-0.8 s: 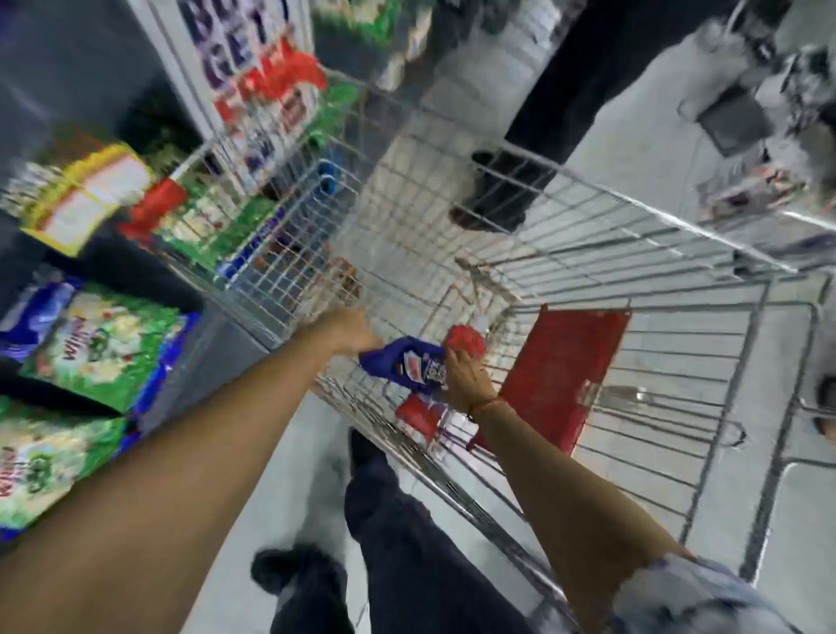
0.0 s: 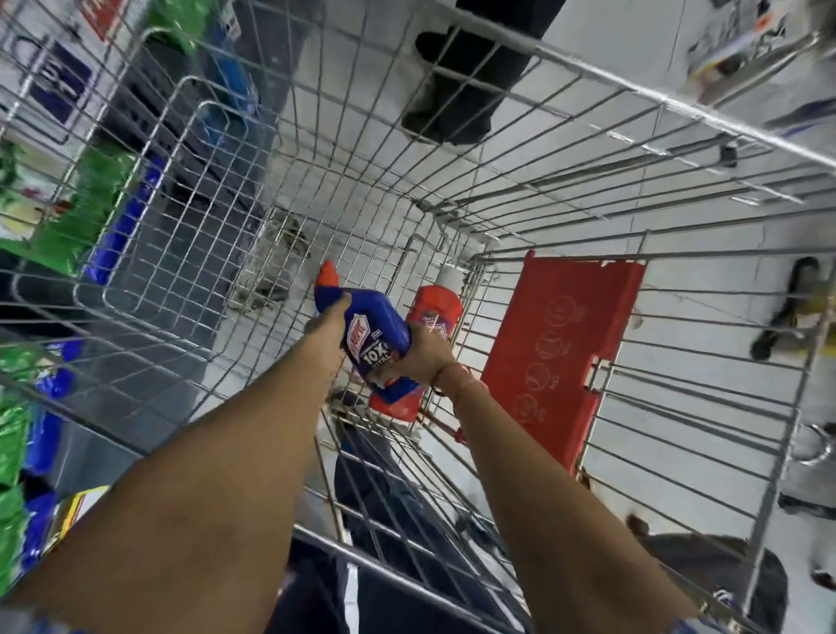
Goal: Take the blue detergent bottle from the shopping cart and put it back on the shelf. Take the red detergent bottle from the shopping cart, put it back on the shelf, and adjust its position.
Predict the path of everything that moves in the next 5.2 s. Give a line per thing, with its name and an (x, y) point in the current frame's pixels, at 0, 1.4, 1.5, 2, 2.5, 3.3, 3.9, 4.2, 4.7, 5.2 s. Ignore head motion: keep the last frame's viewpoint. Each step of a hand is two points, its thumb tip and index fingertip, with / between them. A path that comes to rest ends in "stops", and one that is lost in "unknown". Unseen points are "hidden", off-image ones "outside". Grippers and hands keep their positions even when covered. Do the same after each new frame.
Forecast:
red Harpic bottle: (428, 327) (428, 327) (428, 327) (428, 327) (422, 344) (410, 339) (373, 286) (271, 238) hidden hidden

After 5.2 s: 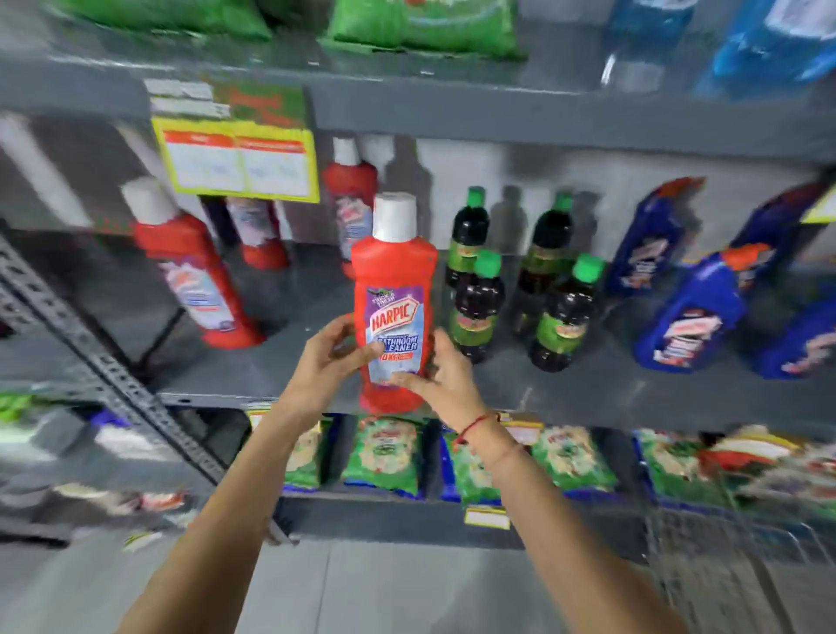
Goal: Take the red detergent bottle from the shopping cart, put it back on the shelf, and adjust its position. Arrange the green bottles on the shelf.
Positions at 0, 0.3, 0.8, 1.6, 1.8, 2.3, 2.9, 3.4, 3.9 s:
red Harpic bottle: (393, 314) (334, 285) (338, 286) (343, 285) stops
red Harpic bottle: (193, 272) (193, 272) (193, 272) (190, 268) (191, 268) (217, 286) (217, 286) (217, 286) hidden
left hand: (384, 348)/(382, 324) (335, 315)/(332, 291) (336, 315)/(335, 292) (260, 330)/(208, 321) (257, 334)/(210, 321) (267, 347)/(221, 347) (494, 358)/(464, 321) (489, 359)/(453, 329) (646, 394)/(633, 359)
right hand: (386, 376)/(407, 341) (344, 341)/(366, 310) (347, 334)/(365, 304) (338, 352)/(356, 324) (337, 350)/(353, 325) (380, 361)/(396, 335) (526, 362)/(572, 336) (533, 363)/(568, 330) (758, 380)/(808, 376)

